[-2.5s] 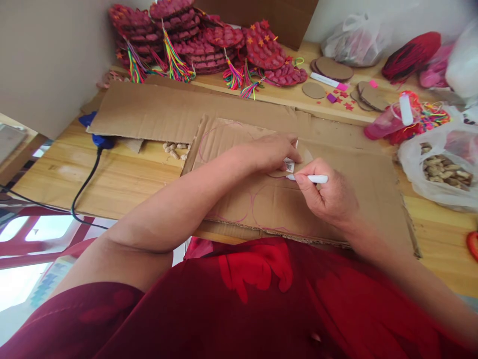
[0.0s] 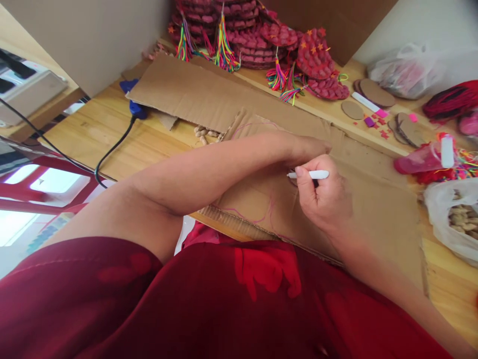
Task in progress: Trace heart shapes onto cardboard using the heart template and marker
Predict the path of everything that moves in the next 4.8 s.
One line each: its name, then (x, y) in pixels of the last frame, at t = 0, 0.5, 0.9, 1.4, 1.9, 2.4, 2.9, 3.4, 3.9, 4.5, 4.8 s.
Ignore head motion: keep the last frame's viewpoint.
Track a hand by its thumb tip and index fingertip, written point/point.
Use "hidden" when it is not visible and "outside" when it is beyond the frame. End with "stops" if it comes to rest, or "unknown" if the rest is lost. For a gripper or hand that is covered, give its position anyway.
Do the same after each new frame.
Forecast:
white marker pen: (309, 175) (309, 182) (325, 192) (376, 188) (391, 181) (388, 183) (396, 182) (389, 186) (452, 262) (404, 232) (387, 230)
cardboard heart template with white label: (310, 168) (310, 167) (313, 172) (317, 175) (319, 174) (321, 173) (316, 202) (324, 205) (329, 208) (278, 189) (270, 185)
cardboard sheet with traced hearts: (315, 195) (315, 195) (315, 195) (315, 195) (315, 195) (315, 195) (315, 195) (315, 195) (317, 205) (279, 188) (269, 184)
left hand: (317, 166)/(319, 169) (312, 169)/(318, 171) (303, 173)/(316, 181) (305, 173)/(318, 178) (312, 176)/(328, 158) (309, 186)/(343, 144) (305, 176)/(351, 134) (307, 219)/(334, 182) (306, 216)/(344, 181) (264, 201)/(279, 162) (259, 196)/(276, 155)
right hand: (299, 169)/(301, 178) (299, 176)/(302, 183) (313, 187)/(316, 195) (371, 179)/(361, 189) (384, 178)/(371, 173) (384, 181)/(369, 175) (391, 181)/(373, 175) (384, 184)/(367, 182) (433, 258)/(422, 245) (375, 235)/(382, 221) (353, 238)/(367, 221)

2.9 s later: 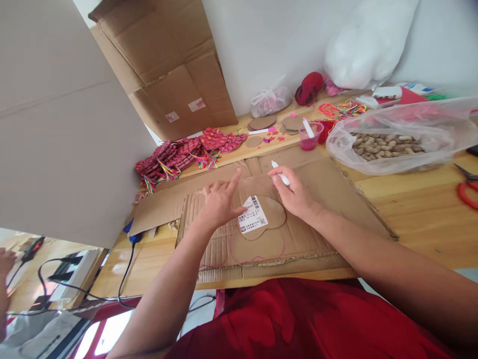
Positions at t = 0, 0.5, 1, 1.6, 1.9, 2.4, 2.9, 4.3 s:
white marker pen: (281, 174) (279, 179) (375, 190) (320, 196) (306, 204) (315, 202) (301, 211) (302, 211)
cardboard heart template with white label: (261, 216) (265, 216) (264, 217) (228, 228) (225, 227) (270, 238) stops
cardboard sheet with traced hearts: (270, 216) (270, 216) (269, 216) (232, 225) (224, 227) (221, 228) stops
left hand: (242, 205)/(239, 169) (264, 234)/(255, 198) (258, 233)/(252, 197) (228, 242)/(212, 213) (224, 241)/(211, 209) (266, 252)/(254, 213) (251, 269)/(232, 228) (248, 267)/(252, 255)
right hand: (273, 177)/(270, 178) (272, 181)/(270, 184) (359, 198)/(355, 191) (307, 213)/(307, 198) (297, 226)/(293, 207) (307, 215)/(302, 200) (292, 237)/(289, 215) (294, 236)/(288, 215)

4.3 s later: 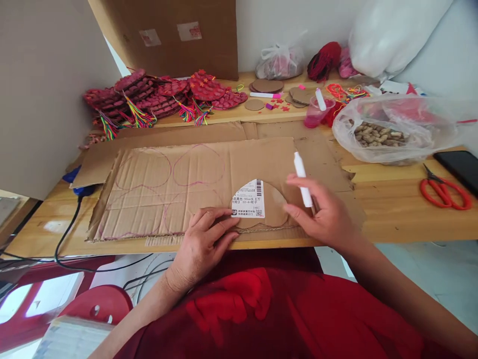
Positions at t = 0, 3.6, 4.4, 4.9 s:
white marker pen: (302, 179) (325, 182) (321, 184) (310, 184)
cardboard heart template with white label: (260, 206) (259, 202) (280, 204) (274, 191)
right hand: (288, 204)/(287, 183) (310, 195)/(308, 183) (309, 197)/(305, 187) (299, 204)/(297, 187)

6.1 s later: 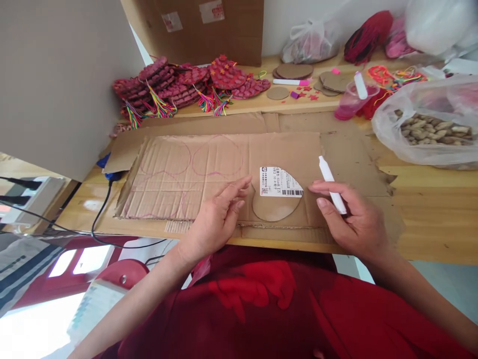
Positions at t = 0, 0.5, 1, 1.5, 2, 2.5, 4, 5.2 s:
white marker pen: (332, 185) (328, 189) (327, 190) (341, 184) (344, 183) (348, 181) (327, 158) (338, 153)
cardboard heart template with white label: (276, 194) (274, 194) (276, 194) (276, 194) (280, 194) (292, 200) (287, 162) (296, 159)
left hand: (241, 202)/(252, 179) (243, 208)/(255, 182) (248, 209)/(258, 182) (265, 213)/(263, 175) (261, 191)/(289, 176) (270, 208)/(315, 193) (282, 191)/(285, 167) (276, 167)/(284, 142)
right hand: (320, 202)/(313, 188) (318, 205)/(308, 192) (317, 206)/(309, 191) (326, 198)/(322, 184) (328, 198)/(325, 182) (331, 195)/(329, 180) (315, 172)/(312, 163) (328, 163)/(321, 158)

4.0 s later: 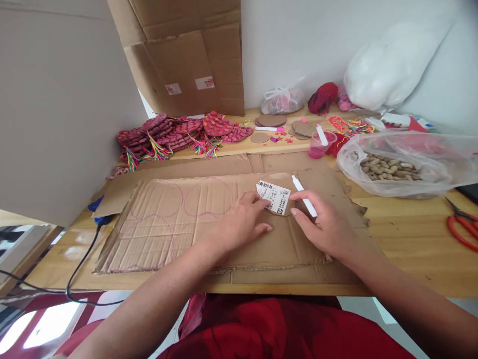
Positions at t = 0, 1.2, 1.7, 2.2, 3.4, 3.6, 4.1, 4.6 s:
white marker pen: (304, 196) (312, 191) (298, 220) (306, 221) (303, 233) (303, 234) (311, 236) (308, 237)
cardboard heart template with white label: (272, 198) (279, 196) (264, 218) (269, 232) (263, 242) stops
left hand: (269, 227)/(271, 203) (262, 203)/(267, 180) (257, 199)/(263, 182) (268, 256)/(263, 208) (245, 265)/(244, 222) (245, 265)/(244, 223) (234, 257)/(236, 226) (238, 258)/(243, 227)
right hand: (296, 209)/(292, 201) (306, 200)/(299, 195) (297, 228)/(288, 224) (295, 240)/(293, 225) (291, 252)/(287, 237) (292, 252)/(288, 239) (296, 256)/(295, 239) (295, 259)/(293, 241)

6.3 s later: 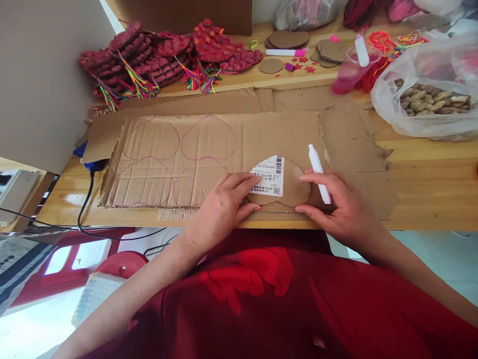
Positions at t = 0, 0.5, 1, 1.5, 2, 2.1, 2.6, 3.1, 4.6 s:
left hand: (256, 203)/(263, 179) (256, 207)/(264, 176) (250, 197)/(261, 175) (250, 197)/(260, 182) (230, 178)/(248, 164) (227, 171)/(245, 157) (237, 178)/(259, 171) (250, 188)/(265, 182) (259, 202)/(266, 192)

